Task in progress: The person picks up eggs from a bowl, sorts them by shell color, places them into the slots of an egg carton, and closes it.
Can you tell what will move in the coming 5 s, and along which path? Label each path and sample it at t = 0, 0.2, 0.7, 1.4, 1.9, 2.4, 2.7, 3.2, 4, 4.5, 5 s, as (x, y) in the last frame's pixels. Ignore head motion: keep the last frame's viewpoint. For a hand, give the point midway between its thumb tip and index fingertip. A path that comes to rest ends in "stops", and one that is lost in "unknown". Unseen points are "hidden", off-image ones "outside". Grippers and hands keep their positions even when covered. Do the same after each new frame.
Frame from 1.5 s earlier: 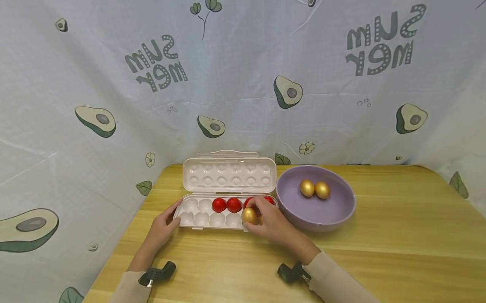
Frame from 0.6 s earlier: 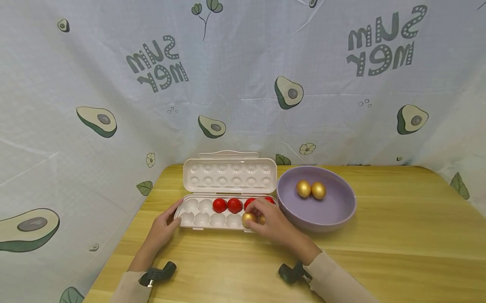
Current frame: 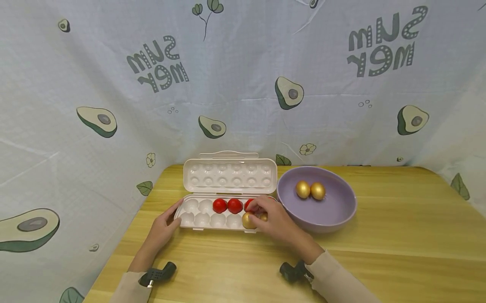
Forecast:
golden egg: (303, 190) (303, 190) (303, 190) (303, 190) (303, 190) (303, 190) (303, 190) (303, 188) (297, 192) (293, 197) (290, 199)
right hand: (257, 216) (259, 213) (267, 200) (285, 187) (293, 182) (301, 178) (304, 177) (308, 181) (304, 187) (301, 193) (299, 195)

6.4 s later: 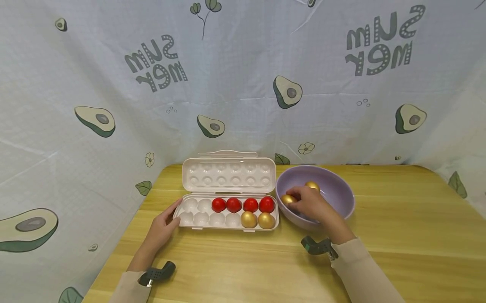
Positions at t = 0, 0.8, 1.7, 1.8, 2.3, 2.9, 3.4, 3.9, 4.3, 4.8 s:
golden egg: (289, 200) (289, 199) (288, 198) (287, 197) (286, 193) (285, 186) (284, 185) (281, 184) (280, 184) (275, 185)
right hand: (296, 202) (297, 202) (294, 198) (294, 197) (294, 192) (292, 187) (292, 187) (290, 185) (288, 184) (284, 185)

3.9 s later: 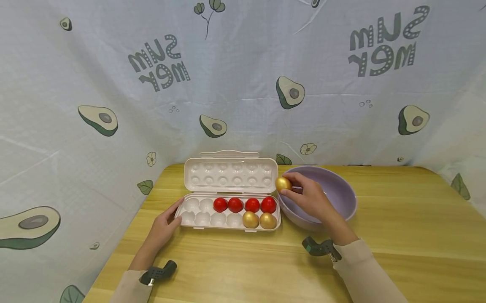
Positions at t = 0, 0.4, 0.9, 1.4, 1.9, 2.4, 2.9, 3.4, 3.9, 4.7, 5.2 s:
golden egg: (283, 184) (282, 184) (277, 185) (272, 187) (268, 190) (265, 191) (262, 194) (255, 198) (248, 199) (237, 206) (238, 207)
right hand: (292, 186) (290, 185) (286, 186) (280, 188) (276, 190) (273, 192) (268, 193) (262, 198) (254, 199) (242, 209) (243, 210)

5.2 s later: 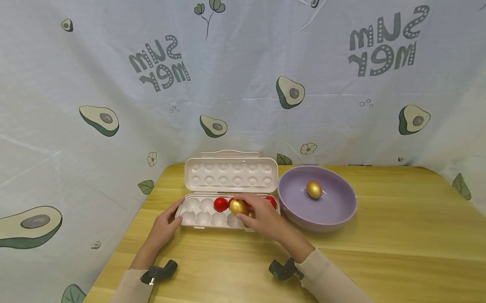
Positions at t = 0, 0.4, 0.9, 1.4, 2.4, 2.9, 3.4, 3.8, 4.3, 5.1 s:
golden egg: (238, 207) (238, 208) (234, 215) stops
right hand: (243, 209) (243, 210) (239, 217) (237, 220) (238, 219) (241, 214) (253, 198) (271, 185) (294, 177) (317, 181)

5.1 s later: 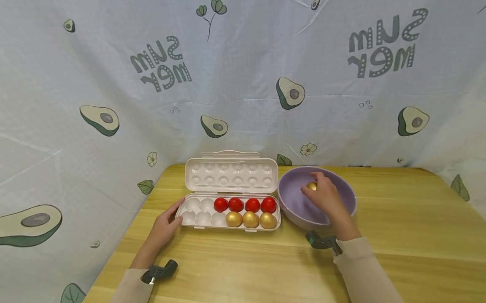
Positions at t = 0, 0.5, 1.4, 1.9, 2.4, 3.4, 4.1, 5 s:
golden egg: (312, 188) (306, 192) (298, 199) (297, 185) (288, 174) (253, 169) (228, 182) (214, 206)
right hand: (317, 181) (314, 187) (304, 200) (305, 185) (297, 174) (261, 169) (234, 181) (218, 207)

